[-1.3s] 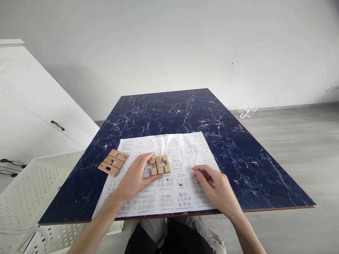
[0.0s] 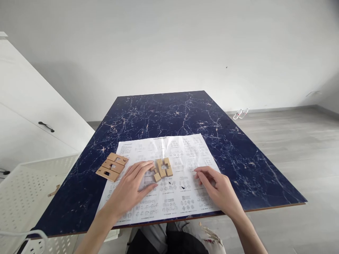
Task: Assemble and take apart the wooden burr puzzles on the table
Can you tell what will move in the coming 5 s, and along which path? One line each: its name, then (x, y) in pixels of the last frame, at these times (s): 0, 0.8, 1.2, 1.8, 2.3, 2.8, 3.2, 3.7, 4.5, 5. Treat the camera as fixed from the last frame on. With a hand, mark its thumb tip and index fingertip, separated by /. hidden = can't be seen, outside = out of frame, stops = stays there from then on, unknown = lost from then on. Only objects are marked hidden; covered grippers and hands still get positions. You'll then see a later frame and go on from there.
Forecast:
light wooden notched block marked 3: (156, 173) (145, 179) (141, 172) (142, 173) (141, 174) (142, 176) (142, 176) (153, 172) (146, 179) (152, 173)
light wooden notched block marked 2: (161, 168) (161, 168) (161, 168) (161, 168) (162, 168) (150, 180) (152, 179) (151, 179) (133, 184) (135, 182)
left hand: (156, 184)/(156, 167) (145, 183)/(146, 181) (138, 177)/(144, 170) (139, 178)/(144, 173) (140, 178)/(143, 176) (142, 179)/(143, 174) (143, 181)/(143, 174) (142, 184)/(146, 178) (130, 182)/(143, 182) (135, 185)/(145, 184)
right hand: (198, 173)/(194, 174) (198, 173)/(194, 174) (186, 175)/(183, 174) (161, 177)/(161, 170) (162, 177)/(161, 170) (156, 187)/(151, 178) (159, 186)/(153, 176) (157, 187)/(151, 177) (157, 179)/(149, 175) (159, 177)/(154, 173)

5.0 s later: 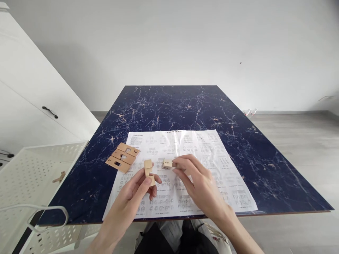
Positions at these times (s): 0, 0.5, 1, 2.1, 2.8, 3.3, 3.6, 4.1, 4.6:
light wooden notched block marked 3: (169, 164) (168, 179) (170, 180) (169, 177) (179, 170) (179, 178) (180, 180) (178, 195) (216, 187)
light wooden notched block marked 2: (149, 173) (162, 169) (172, 173) (171, 187) (183, 180) (184, 188) (184, 189) (174, 205) (171, 181)
left hand: (153, 175)/(161, 175) (167, 181)/(162, 159) (176, 184)/(173, 163) (170, 173)/(173, 171) (191, 192)/(186, 166) (192, 204)/(186, 172) (192, 206)/(186, 171) (172, 220)/(181, 181) (179, 199)/(176, 174)
right hand: (177, 169)/(171, 165) (174, 180)/(169, 175) (174, 178)/(177, 173) (178, 175)/(177, 178) (190, 167)/(185, 175) (189, 179)/(184, 174) (191, 179)/(186, 177) (184, 181)/(189, 197) (223, 179)/(222, 195)

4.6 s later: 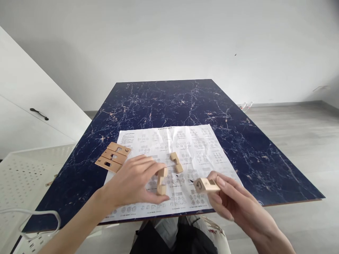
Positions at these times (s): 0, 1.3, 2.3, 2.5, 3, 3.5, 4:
light wooden notched block marked 3: (207, 186) (209, 165) (172, 160) (174, 158) (181, 156) (175, 160) (176, 158)
light wooden notched block marked 1: (176, 162) (180, 158) (171, 168) (171, 163) (154, 161) (172, 157) (178, 156)
left hand: (170, 199)/(167, 174) (184, 163)/(187, 157) (175, 153)/(175, 165) (175, 151)/(180, 159) (169, 160)/(166, 167) (181, 171)/(181, 169) (180, 164)/(192, 154)
right hand: (213, 177)/(213, 194) (220, 164)/(215, 172) (186, 159)/(180, 163) (189, 156)/(182, 160) (193, 157)/(188, 161) (183, 162)/(182, 162) (184, 160)/(181, 160)

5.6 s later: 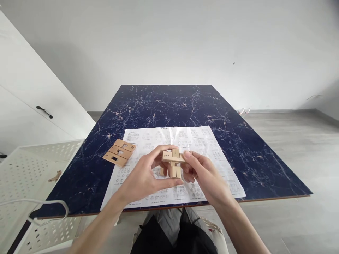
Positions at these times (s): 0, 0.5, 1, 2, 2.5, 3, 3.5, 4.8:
light wooden notched block marked 3: (174, 157) (143, 162) (140, 192) (180, 253) outside hidden outside outside
light wooden notched block marked 2: (163, 171) (164, 168) (176, 173) (211, 215) outside outside hidden (215, 250)
light wooden notched block marked 1: (175, 167) (144, 172) (142, 211) hidden hidden outside outside hidden
left hand: (183, 181)/(177, 150) (155, 169)/(144, 148) (156, 184)/(143, 156) (186, 207)/(168, 164) (192, 220)/(186, 184) (185, 215)/(185, 183) (185, 203)/(183, 178) (201, 225)/(186, 175)
right hand: (183, 151)/(186, 169) (163, 179)/(164, 161) (174, 174)/(173, 161) (214, 200)/(197, 194) (211, 226)/(209, 245) (206, 226)/(198, 237) (205, 199)/(207, 218) (209, 206)/(203, 187)

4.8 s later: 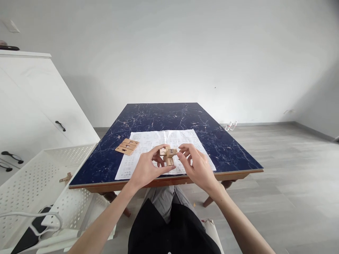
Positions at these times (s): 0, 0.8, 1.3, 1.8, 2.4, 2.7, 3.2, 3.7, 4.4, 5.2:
light wooden notched block marked 3: (167, 152) (165, 155) (160, 157) (191, 130) (189, 132) stops
light wooden notched block marked 2: (173, 152) (169, 153) (164, 155) (192, 128) (191, 131) stops
light wooden notched block marked 1: (169, 159) (169, 159) (163, 159) (192, 132) (189, 134) stops
flat brown wooden piece with closed slot: (124, 150) (124, 150) (124, 150) (127, 151) (130, 150) (136, 151) (148, 153) (147, 154) (143, 154) (148, 146)
flat brown wooden notched piece: (127, 146) (127, 146) (127, 146) (131, 147) (133, 147) (140, 150) (153, 151) (152, 152) (153, 152) hidden
flat brown wooden piece marked 3: (131, 142) (131, 142) (131, 142) (133, 144) (136, 144) (145, 147) (158, 149) (158, 150) (164, 150) (160, 146)
left hand: (176, 167)/(170, 146) (173, 169)/(170, 145) (169, 169)/(166, 148) (139, 148)/(128, 138) (138, 147)/(135, 141) (147, 150)/(145, 141) (160, 156)/(156, 142) (156, 159)/(150, 142) (152, 160)/(146, 143) (155, 155)/(147, 132)
right hand: (178, 153)/(178, 150) (173, 150)/(179, 166) (168, 153)/(175, 168) (191, 130)/(190, 134) (178, 142)/(179, 148) (179, 144)/(179, 146) (183, 142)/(182, 137) (163, 154)/(162, 150) (165, 155)/(164, 151) (168, 148)/(168, 156)

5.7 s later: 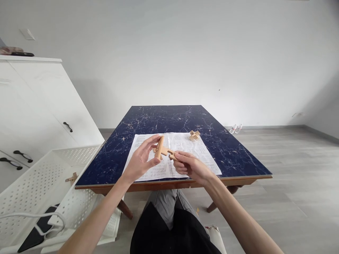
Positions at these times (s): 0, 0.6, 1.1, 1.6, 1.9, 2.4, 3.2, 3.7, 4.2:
flat brown wooden piece with closed slot: (159, 149) (169, 154) (166, 155) (166, 156) (163, 157) (160, 158) (154, 156) (150, 163) (138, 152)
flat brown wooden piece marked 3: (168, 152) (164, 152) (163, 154) (163, 155) (160, 156) (162, 158) (156, 157) (151, 162) (143, 156)
left hand: (162, 160)/(160, 136) (169, 169)/(167, 140) (167, 169)/(165, 142) (165, 170)/(163, 144) (162, 171)/(161, 145) (160, 173)/(159, 146) (152, 170)/(156, 148) (129, 161)/(156, 150) (135, 145)/(143, 155)
right hand: (174, 154)/(176, 161) (173, 154)/(178, 164) (173, 156)/(175, 165) (173, 158)/(173, 166) (171, 158)/(170, 165) (171, 160)/(164, 163) (164, 158)/(161, 165) (160, 163)/(170, 169) (159, 157)/(159, 160)

